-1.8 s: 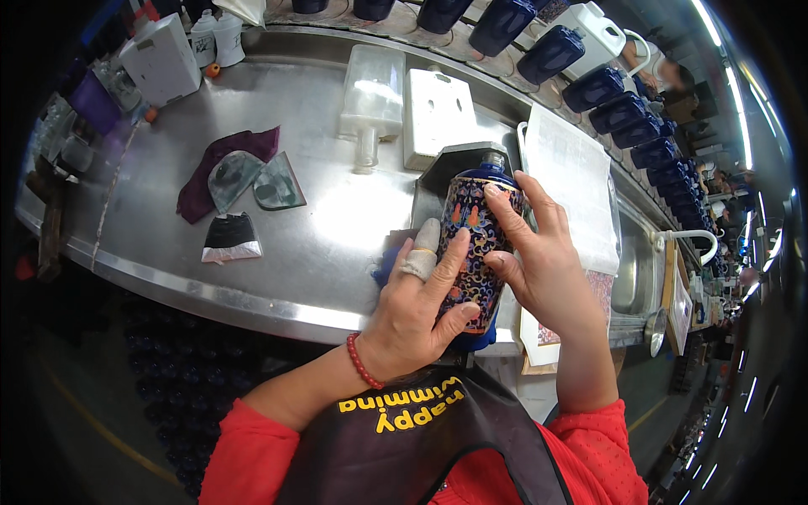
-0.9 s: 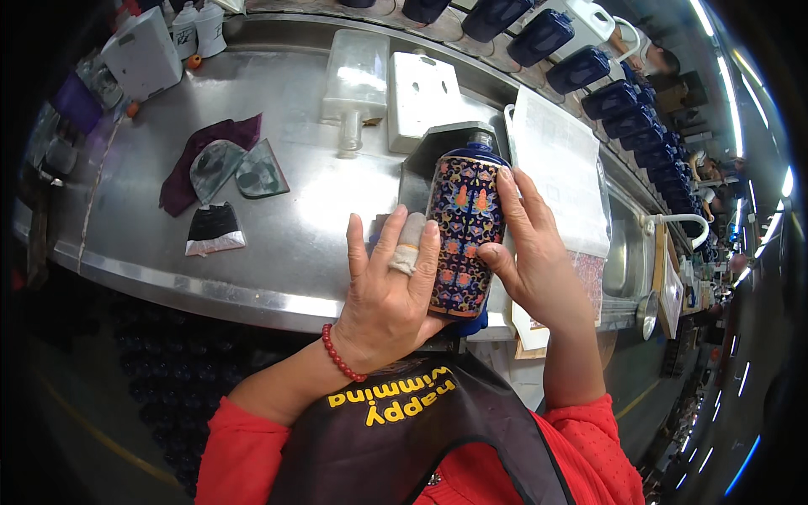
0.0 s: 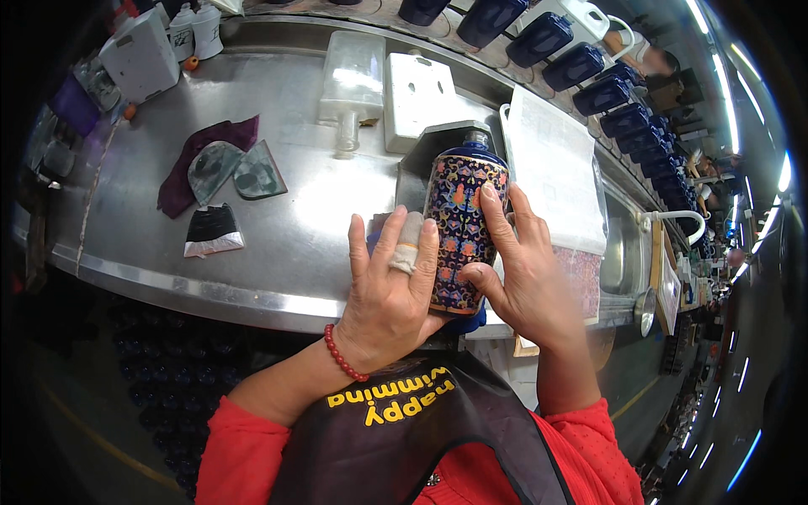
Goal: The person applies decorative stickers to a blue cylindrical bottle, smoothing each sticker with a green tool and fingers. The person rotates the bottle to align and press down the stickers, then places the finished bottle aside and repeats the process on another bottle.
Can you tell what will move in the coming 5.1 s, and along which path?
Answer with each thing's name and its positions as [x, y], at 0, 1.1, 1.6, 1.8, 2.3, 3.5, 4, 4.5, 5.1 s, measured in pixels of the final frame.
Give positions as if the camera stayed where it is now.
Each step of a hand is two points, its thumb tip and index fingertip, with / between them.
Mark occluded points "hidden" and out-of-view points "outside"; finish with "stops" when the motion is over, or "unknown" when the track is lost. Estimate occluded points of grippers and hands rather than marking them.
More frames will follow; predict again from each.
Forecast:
green flat scraper: hidden hidden hidden hidden hidden [508, 325] [467, 340] hidden hidden
left hand: [458, 309]/[427, 227] [451, 304]/[433, 219] [453, 303]/[432, 218] [453, 301]/[432, 217] [450, 303]/[432, 218] [438, 298]/[432, 265] [426, 301]/[426, 285] [433, 300]/[429, 294] [439, 303]/[432, 292]
right hand: [466, 270]/[486, 188] [449, 332]/[488, 253] [445, 343]/[480, 267] [445, 359]/[470, 288] [446, 355]/[465, 286] [485, 340]/[506, 289] [470, 326]/[474, 298] [494, 328]/[471, 291] [484, 329]/[458, 291]

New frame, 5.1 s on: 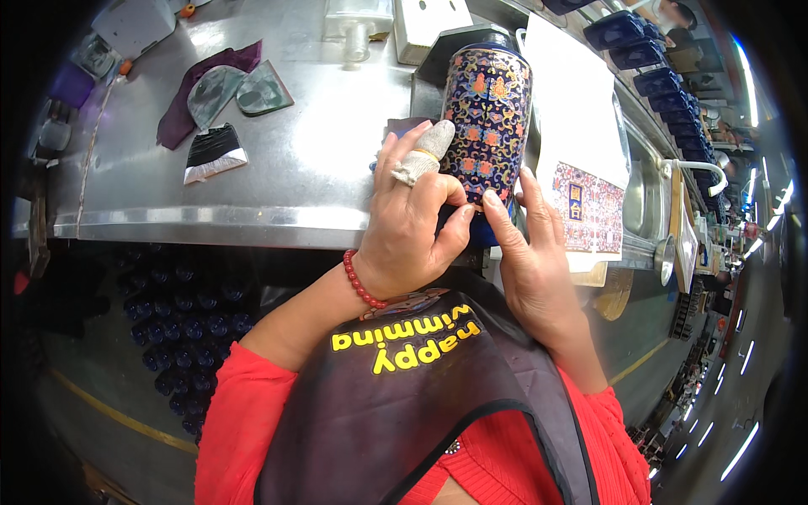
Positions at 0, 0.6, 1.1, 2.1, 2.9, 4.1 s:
left hand: [462, 209]/[454, 195] [452, 219]/[449, 190] [470, 275]/[455, 180] [508, 160]/[469, 61] [510, 148]/[476, 57] [511, 148]/[481, 55]
right hand: [511, 244]/[483, 195] [514, 243]/[477, 199] [527, 228]/[508, 169] [534, 139]/[510, 71] [530, 136]/[505, 65] [526, 131]/[506, 63]

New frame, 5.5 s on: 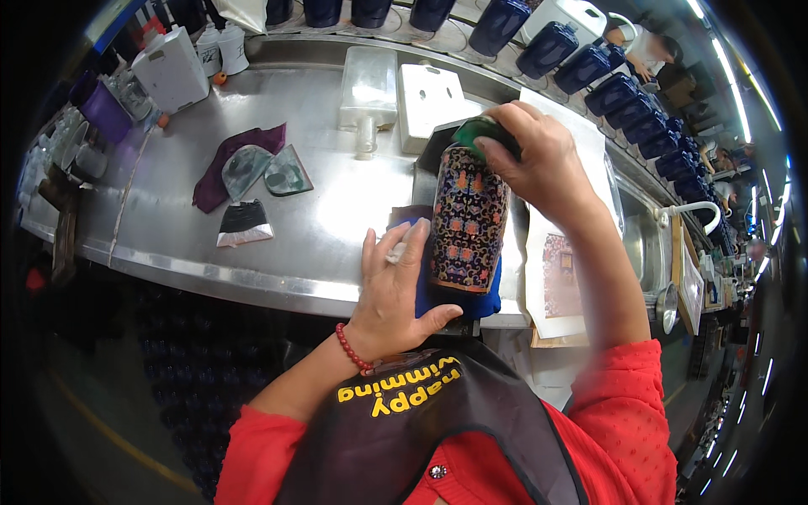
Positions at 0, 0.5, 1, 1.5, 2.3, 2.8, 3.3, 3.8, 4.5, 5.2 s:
green flat scraper: [481, 134] [475, 276] [523, 224] stops
left hand: [456, 310]/[415, 224] [449, 297]/[426, 227] [487, 299]/[470, 200] [508, 286]/[485, 191] [509, 276]/[474, 179] [514, 276]/[480, 180] [509, 269]/[481, 174] [477, 303]/[466, 221] [482, 321]/[471, 254] [472, 298]/[467, 229]
right hand: [464, 176]/[463, 151] [486, 272]/[475, 254] [524, 213]/[520, 206] stops

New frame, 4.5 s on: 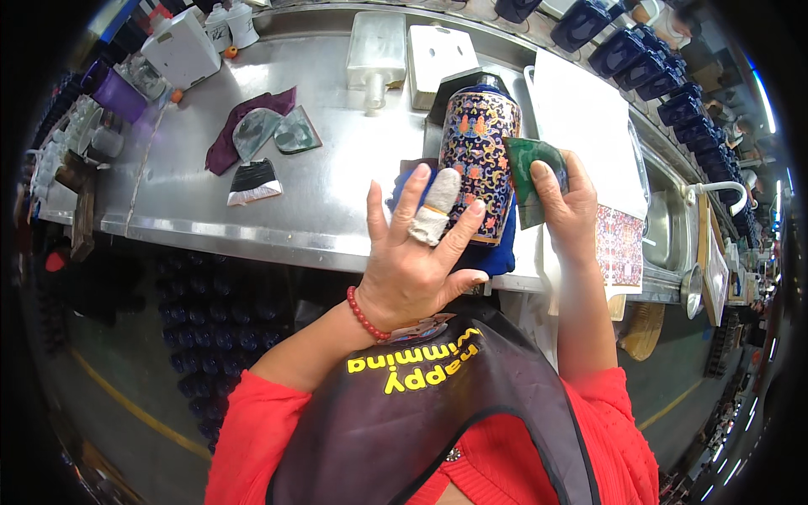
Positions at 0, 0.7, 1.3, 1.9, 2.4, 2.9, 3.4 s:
left hand: [491, 278]/[480, 206] [483, 254]/[475, 178] [489, 246]/[467, 166] [494, 241]/[458, 146] [500, 239]/[469, 154] [499, 239]/[471, 157] [499, 238]/[475, 158]

